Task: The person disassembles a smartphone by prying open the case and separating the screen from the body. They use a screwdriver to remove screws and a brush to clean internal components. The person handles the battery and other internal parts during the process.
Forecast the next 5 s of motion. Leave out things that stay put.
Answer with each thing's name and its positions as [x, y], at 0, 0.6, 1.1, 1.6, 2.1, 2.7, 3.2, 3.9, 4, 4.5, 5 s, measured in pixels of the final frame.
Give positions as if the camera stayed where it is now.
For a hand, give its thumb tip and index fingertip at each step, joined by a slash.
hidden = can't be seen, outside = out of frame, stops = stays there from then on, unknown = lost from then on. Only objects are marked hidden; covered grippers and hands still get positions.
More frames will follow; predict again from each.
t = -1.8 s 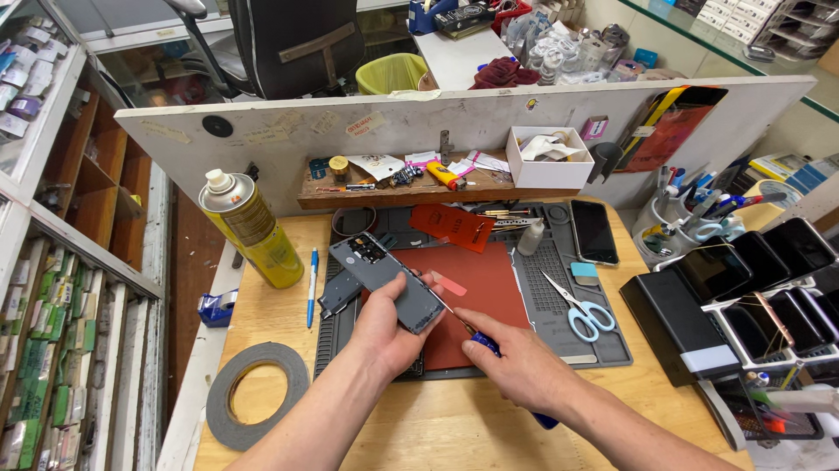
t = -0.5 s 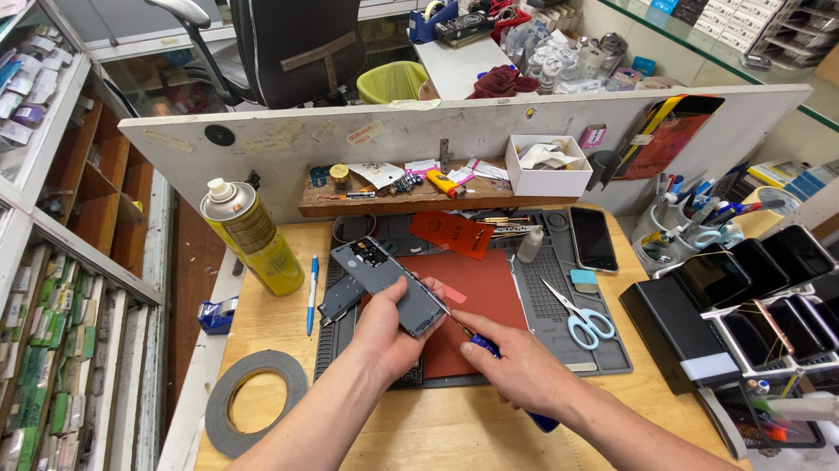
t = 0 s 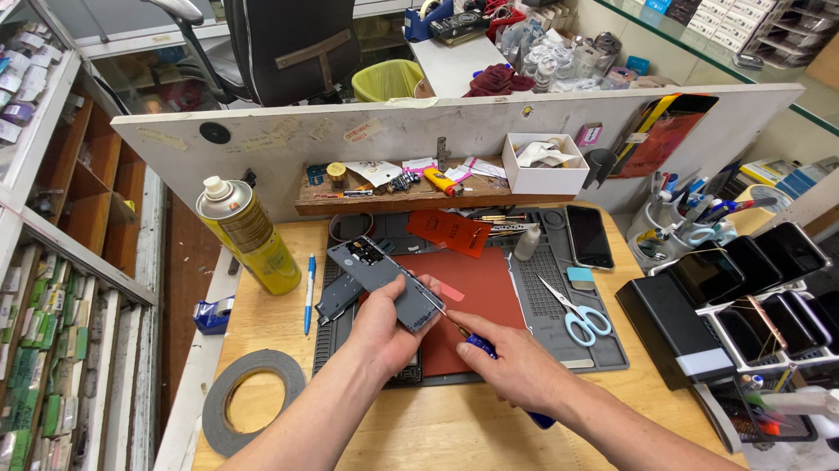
dark gray phone back cover: [385, 284] [396, 281] [409, 284] [422, 283] [439, 283] [449, 285] [446, 280] [454, 288] [456, 290] [460, 293] [464, 297]
blue electric screwdriver tool: [502, 368] [500, 365] [509, 364] [527, 355] [539, 351] [539, 347] [543, 349] [539, 342] [540, 341] [538, 330] [536, 320]
left hand: [399, 277]/[415, 276] [413, 290]/[428, 280] [431, 296]/[450, 290] [441, 297]/[449, 287] [458, 301]/[465, 290] [468, 303]/[479, 295] [464, 299]/[474, 290] [471, 307]/[481, 296] [473, 310]/[484, 298] [477, 314]/[484, 299] [480, 317]/[491, 306]
right hand: [462, 349]/[456, 317] [460, 346]/[456, 306] [475, 344]/[471, 303] [492, 345]/[481, 306] [507, 341]/[493, 300] [505, 333]/[496, 297] [509, 336]/[501, 300] [500, 324]/[499, 292] [502, 323]/[499, 290] [502, 314]/[500, 279] [505, 307]/[499, 272]

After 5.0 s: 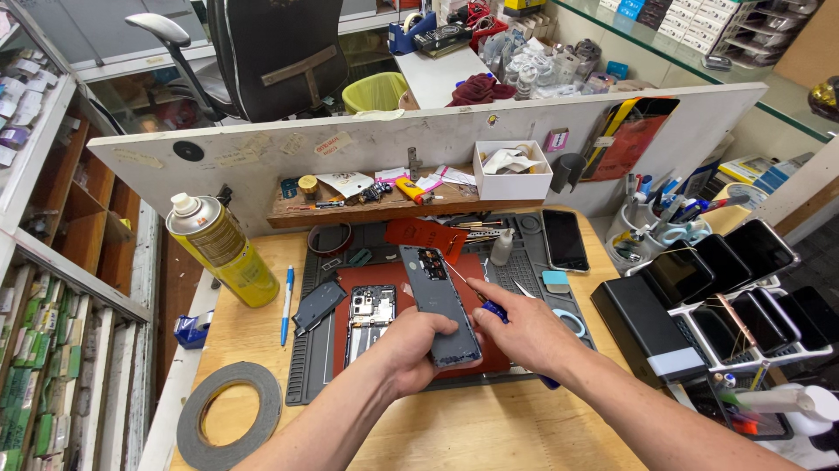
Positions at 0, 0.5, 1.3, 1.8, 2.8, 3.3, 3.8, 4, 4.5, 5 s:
dark gray phone back cover: [439, 305] [441, 307] [446, 320] [454, 309] [458, 324] stops
blue electric screwdriver tool: [509, 326] [509, 328] [511, 365] [532, 360] [568, 393] [564, 387] [533, 362] stops
left hand: [454, 324]/[467, 313] [456, 328]/[468, 317] [447, 319]/[457, 326] [447, 309]/[452, 309] [443, 319]/[445, 324] stops
right hand: [477, 314]/[473, 279] [475, 315]/[471, 282] [484, 353]/[483, 324] [505, 348]/[504, 318] [534, 384]/[527, 349] [532, 379]/[523, 346] [509, 357]/[500, 324] stops

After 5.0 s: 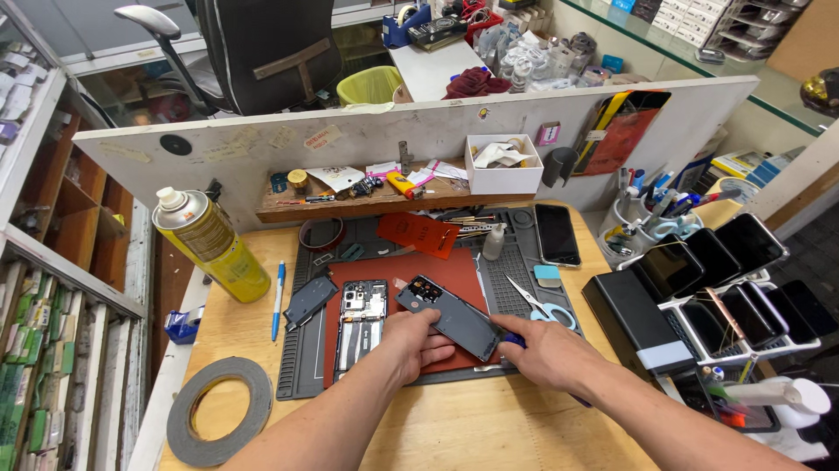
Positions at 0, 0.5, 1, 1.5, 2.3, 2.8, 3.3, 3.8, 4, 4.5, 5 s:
blue electric screwdriver tool: [527, 349] [527, 352] [534, 346] [530, 346] [501, 333] [492, 325] [497, 323] [493, 324] [493, 327] [487, 324] [511, 340]
right hand: [500, 348]/[494, 316] [494, 338]/[490, 312] [495, 333]/[488, 308] [492, 334]/[487, 309] [468, 324]/[464, 297] [461, 317]/[457, 291] [463, 318]/[460, 292] [468, 320]/[465, 295] [455, 316]/[453, 286] [455, 315]/[452, 286] [476, 329]/[471, 299]

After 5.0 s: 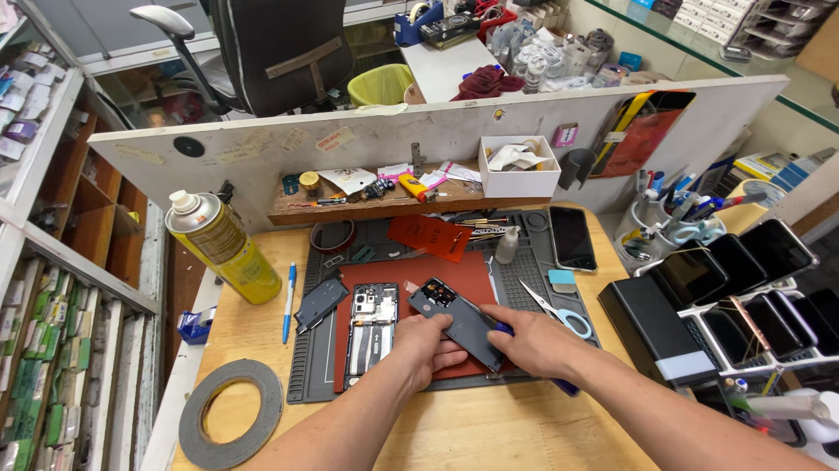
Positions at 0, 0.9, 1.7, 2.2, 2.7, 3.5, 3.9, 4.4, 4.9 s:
blue electric screwdriver tool: [524, 347] [525, 345] [544, 357] [560, 371] [576, 389] [583, 379] [556, 345] [550, 344] [549, 345]
right hand: [489, 335]/[483, 304] [492, 335]/[486, 305] [506, 346]/[501, 315] [523, 362]/[515, 327] [538, 377]/[531, 343] [542, 360]/[550, 331] [523, 326]/[541, 308] [516, 331]/[536, 309] [515, 333]/[537, 310]

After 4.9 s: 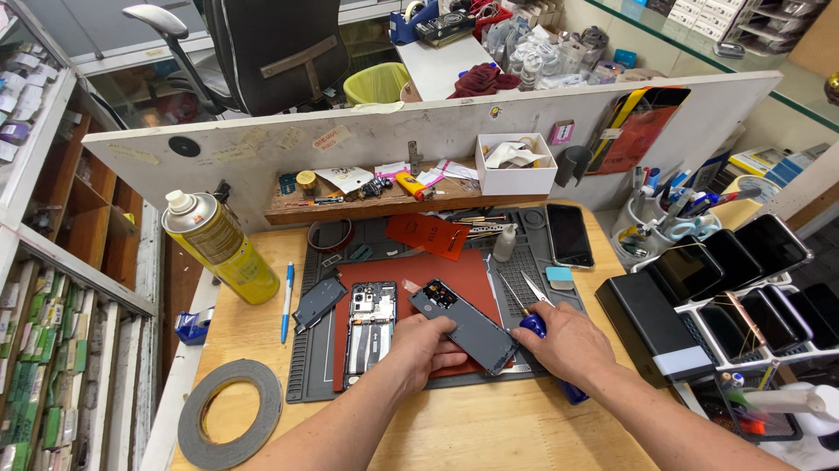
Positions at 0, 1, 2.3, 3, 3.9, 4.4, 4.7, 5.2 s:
dark gray phone back cover: [464, 326] [465, 325] [462, 327] [464, 327] [494, 311] [487, 306] [486, 312] [486, 293]
blue electric screwdriver tool: [547, 344] [555, 343] [569, 351] stops
white and teal toothbrush: hidden hidden hidden [650, 179] [587, 272] [595, 301] [524, 279] [524, 263]
left hand: [450, 322]/[455, 324] [450, 322]/[454, 324] [444, 319]/[452, 324] [445, 317]/[452, 324] [474, 299]/[486, 300] [470, 291]/[482, 294] [475, 300]/[483, 303] [477, 283]/[484, 287]
right hand: [513, 332]/[534, 310] [514, 335]/[533, 312] [687, 225]/[706, 205] [655, 152]/[671, 155] [572, 284]/[580, 285] [581, 318]/[588, 298] [523, 293]/[512, 264] [537, 284]/[526, 259]

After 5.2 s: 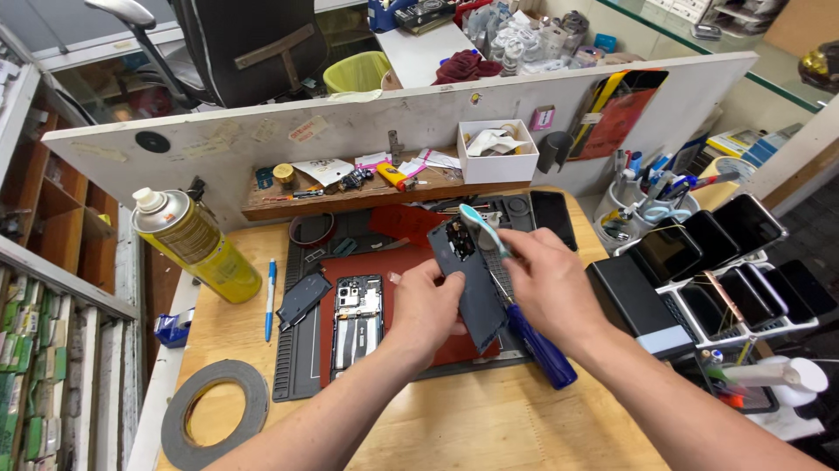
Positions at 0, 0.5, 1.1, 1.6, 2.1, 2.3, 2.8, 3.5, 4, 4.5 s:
dark gray phone back cover: [468, 283] [464, 269] [425, 247] [413, 249] [405, 250] [405, 251] [482, 287] [437, 318] [435, 327] [435, 327]
blue electric screwdriver tool: [537, 340] [537, 340] [537, 340] [537, 340] [537, 340] [537, 340] [537, 340] [537, 340] [535, 296] [456, 312]
white and teal toothbrush: [505, 251] [512, 288] [531, 287] [524, 290] [496, 312] [521, 291] [556, 257] [570, 313] [579, 352] [579, 352]
left hand: [458, 273]/[466, 277] [461, 266]/[471, 269] [418, 243]/[430, 244] [402, 249]/[411, 254] [394, 252]/[403, 256] [394, 254]/[399, 258] [444, 277]/[408, 250] [422, 320]/[406, 294] [474, 291]/[464, 271] [436, 321]/[426, 323]
right hand: [518, 272]/[507, 247] [518, 297]/[509, 275] [527, 300]/[520, 283] [513, 302]/[507, 289] [492, 304]/[492, 302] [508, 296]/[508, 311] [528, 266]/[521, 262] [546, 297]/[557, 283] [505, 316]/[506, 278] [484, 344]/[465, 324]

